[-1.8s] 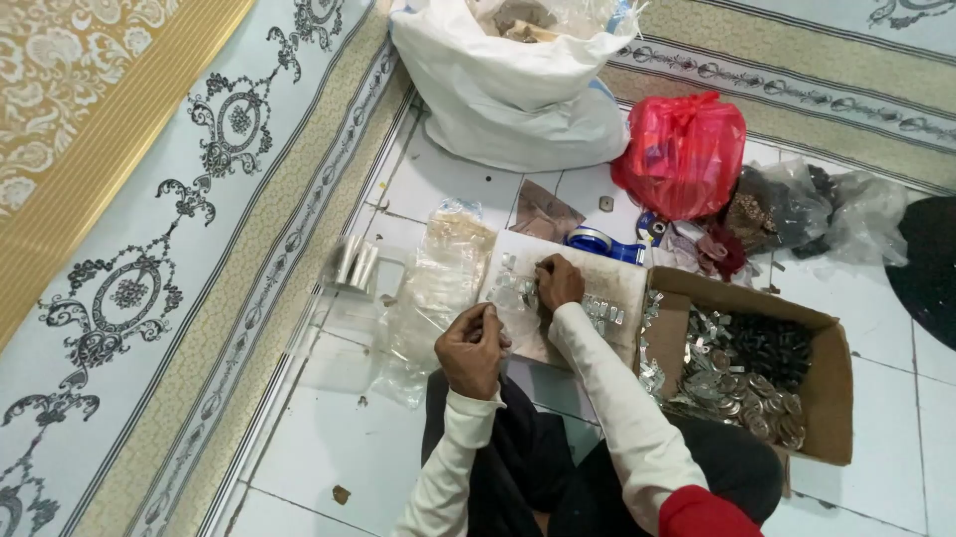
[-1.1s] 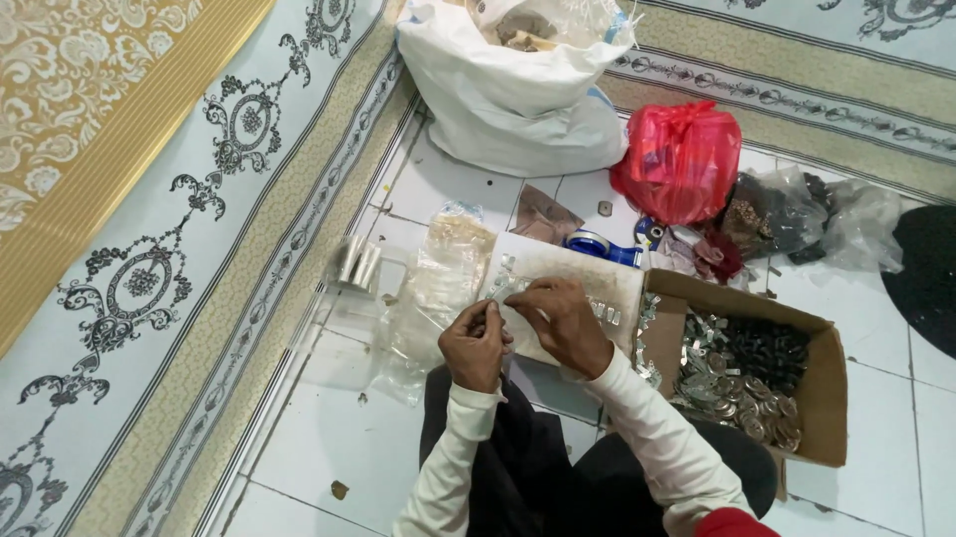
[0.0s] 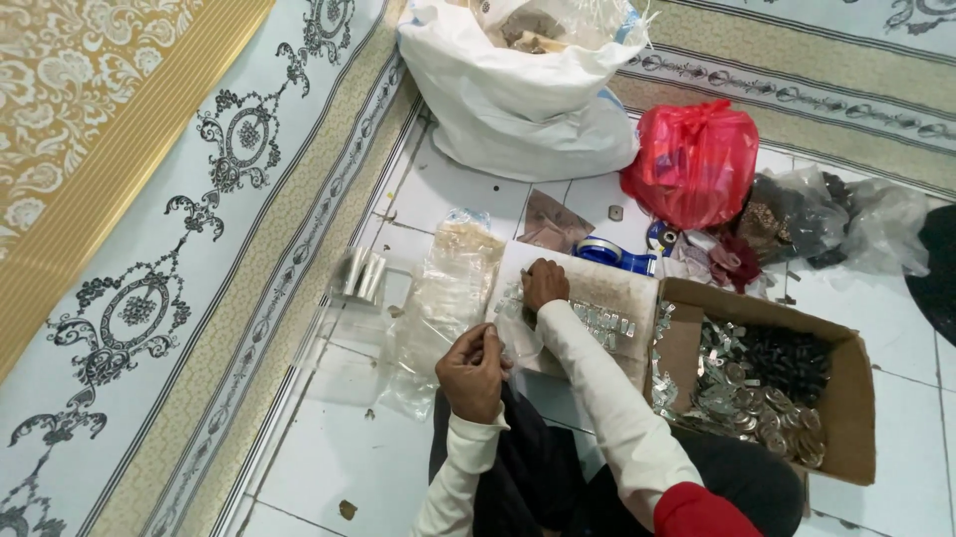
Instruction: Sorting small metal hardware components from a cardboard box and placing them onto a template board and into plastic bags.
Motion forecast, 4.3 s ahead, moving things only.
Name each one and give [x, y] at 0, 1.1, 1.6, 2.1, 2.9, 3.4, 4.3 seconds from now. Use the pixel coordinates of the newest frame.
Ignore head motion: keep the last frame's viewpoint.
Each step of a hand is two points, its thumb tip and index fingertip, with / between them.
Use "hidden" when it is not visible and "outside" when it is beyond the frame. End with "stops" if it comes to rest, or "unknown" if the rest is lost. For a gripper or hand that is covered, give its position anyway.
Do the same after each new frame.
small clear plastic bag: [514, 331] [571, 356] [581, 367] [590, 362] [594, 368] [580, 364] [581, 363]
left hand: [491, 330]/[492, 325] [541, 345]/[544, 340] [553, 354]/[556, 348] [563, 348]/[566, 343] [570, 351]/[572, 344] [554, 350]/[556, 344] [557, 349]/[558, 343]
right hand: [524, 277]/[533, 274] [642, 319]/[645, 317] [620, 331]/[622, 326] [616, 333]/[618, 329] [657, 322]/[654, 312] [594, 322]/[610, 322] [609, 314]/[616, 306]

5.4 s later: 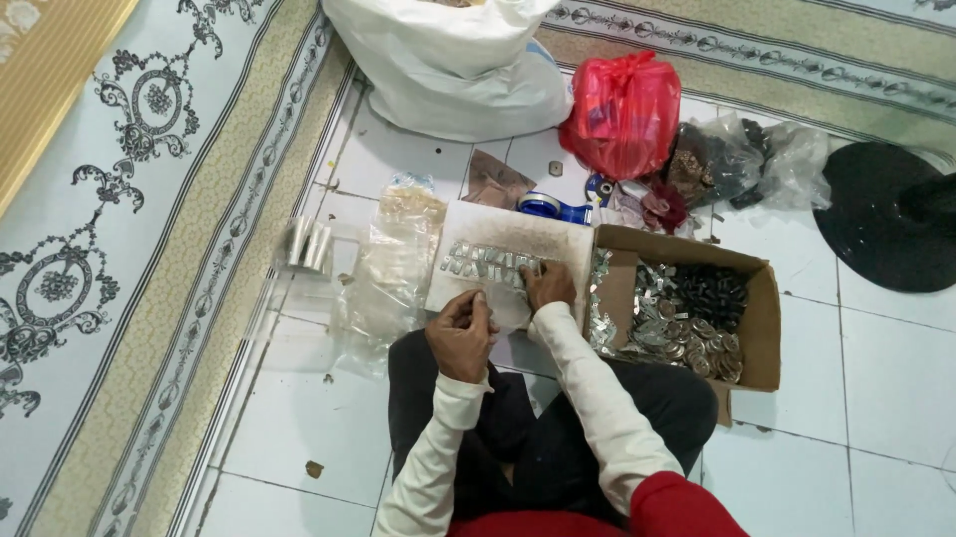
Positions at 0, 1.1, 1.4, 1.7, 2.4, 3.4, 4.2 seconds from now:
small clear plastic bag: [505, 307] [497, 303] [499, 310] [494, 310] [469, 307] [465, 305] [476, 297]
left hand: [480, 297]/[482, 292] [474, 293]/[476, 289] [480, 293]/[480, 287] [471, 294]/[472, 289] [444, 303]/[447, 297] [440, 300]/[443, 296] [450, 280]/[453, 276]
right hand: [520, 271]/[533, 276] [531, 247]/[544, 237] [503, 301]/[507, 291] [498, 296]/[489, 291] [487, 254]/[514, 257] [496, 256]/[503, 254] [472, 278]/[466, 274]

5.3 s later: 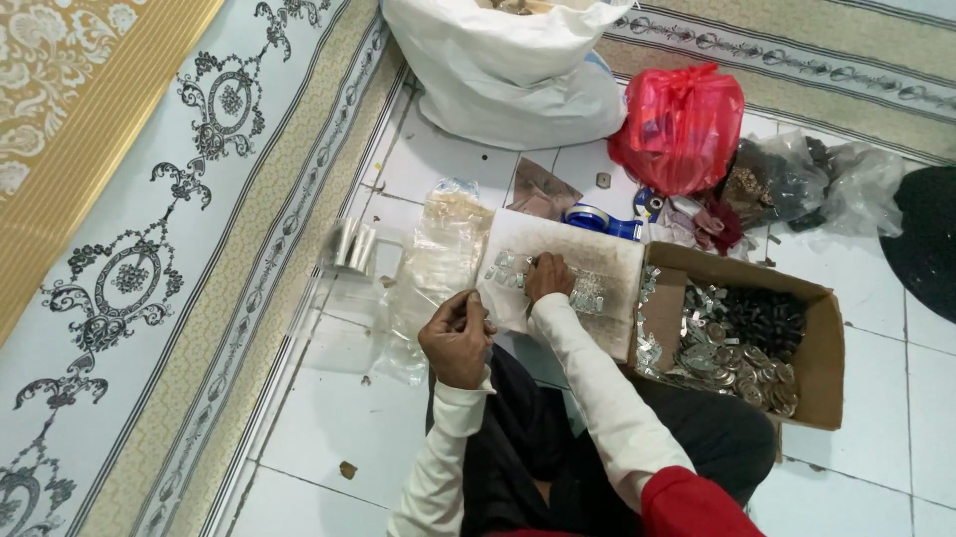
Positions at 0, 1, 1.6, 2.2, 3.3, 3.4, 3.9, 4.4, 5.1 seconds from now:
small clear plastic bag: [503, 309] [518, 320] [504, 315] [494, 316] [536, 320] [544, 324] [569, 315] stops
left hand: [474, 296]/[475, 292] [497, 300]/[501, 297] [478, 307]/[477, 303] [470, 307]/[469, 303] [517, 298]/[519, 294] [527, 299]/[531, 295] [542, 301]/[545, 296] stops
right hand: [531, 268]/[539, 266] [522, 312]/[511, 296] [504, 253]/[523, 257] [512, 259]/[518, 259] [542, 311]/[545, 304] [544, 313]/[549, 310] [625, 260]/[627, 252] [575, 301]/[598, 301] [585, 301]/[589, 299]

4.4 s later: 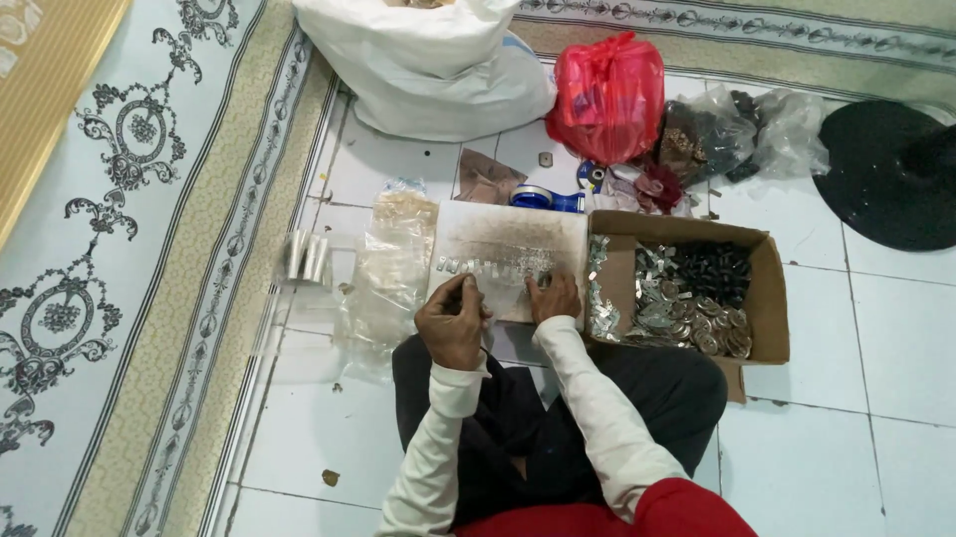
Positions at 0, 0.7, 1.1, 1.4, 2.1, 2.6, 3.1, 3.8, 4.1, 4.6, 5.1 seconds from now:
small clear plastic bag: [497, 295] [497, 294] [500, 292] [496, 296] [485, 297] [470, 299] [468, 299] [467, 298] [473, 303] [459, 302] [448, 306]
left hand: [469, 280]/[472, 276] [468, 282]/[472, 277] [473, 280]/[477, 275] [474, 281]/[477, 275] [457, 287]/[459, 281] [443, 290]/[445, 286] [442, 289]/[444, 284] [440, 288]/[443, 284] [447, 288]/[451, 284] [432, 294]/[435, 289] [422, 295]/[425, 292]
right hand: [527, 280]/[550, 277] [539, 279]/[544, 276] [525, 266]/[521, 257] [504, 287]/[491, 274] [534, 283]/[537, 275] [509, 271]/[520, 268] [512, 276]/[516, 271] [504, 256]/[518, 251] [470, 288]/[462, 283] [490, 270]/[499, 266] [487, 272]/[493, 269]

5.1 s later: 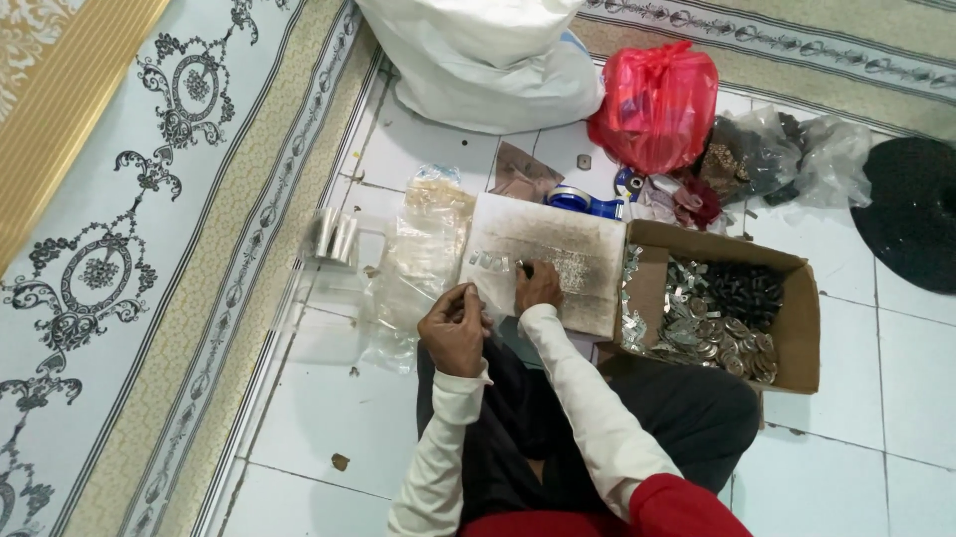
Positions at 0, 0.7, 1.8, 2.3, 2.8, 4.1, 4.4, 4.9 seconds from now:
small clear plastic bag: [496, 303] [511, 296] [489, 300] [488, 300] [500, 303] [478, 304] [502, 300] [541, 316]
left hand: [471, 289]/[473, 285] [484, 286]/[486, 282] [462, 287]/[463, 283] [463, 288]/[464, 284] [474, 287]/[478, 283] [455, 291]/[456, 287] [479, 287]/[481, 283] [520, 286]/[521, 281]
right hand: [519, 270]/[526, 268] [539, 253]/[544, 237] [498, 265]/[512, 265] [522, 258]/[527, 262] [507, 277]/[499, 278] [508, 257]/[511, 248] [545, 253]/[550, 236] [537, 326]/[536, 301]

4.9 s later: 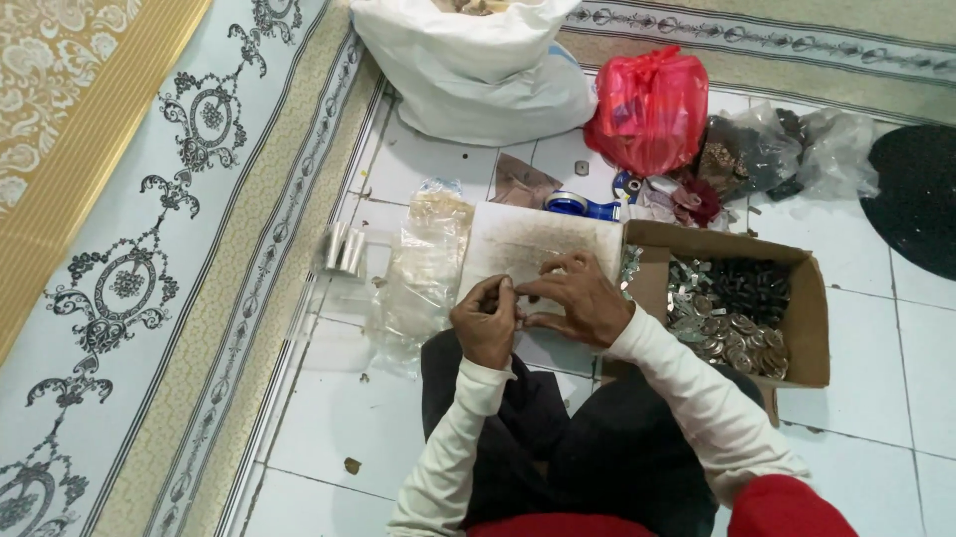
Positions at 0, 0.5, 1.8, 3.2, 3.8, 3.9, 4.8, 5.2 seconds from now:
small clear plastic bag: [527, 309] [570, 296] [576, 264] [549, 284] [553, 274] stops
left hand: [506, 281]/[508, 276] [564, 252]/[534, 231] [569, 217]/[573, 214] [523, 337]/[521, 335] [508, 322]/[504, 295] [505, 319]/[497, 281] [541, 298]/[535, 299] [539, 300]/[529, 308]
right hand: [524, 319]/[522, 295] [571, 286]/[575, 285] [617, 222]/[610, 192] [584, 282]/[566, 250] [566, 312]/[548, 296] [568, 307]/[548, 290] [566, 303]/[571, 277] [564, 302]/[585, 271]

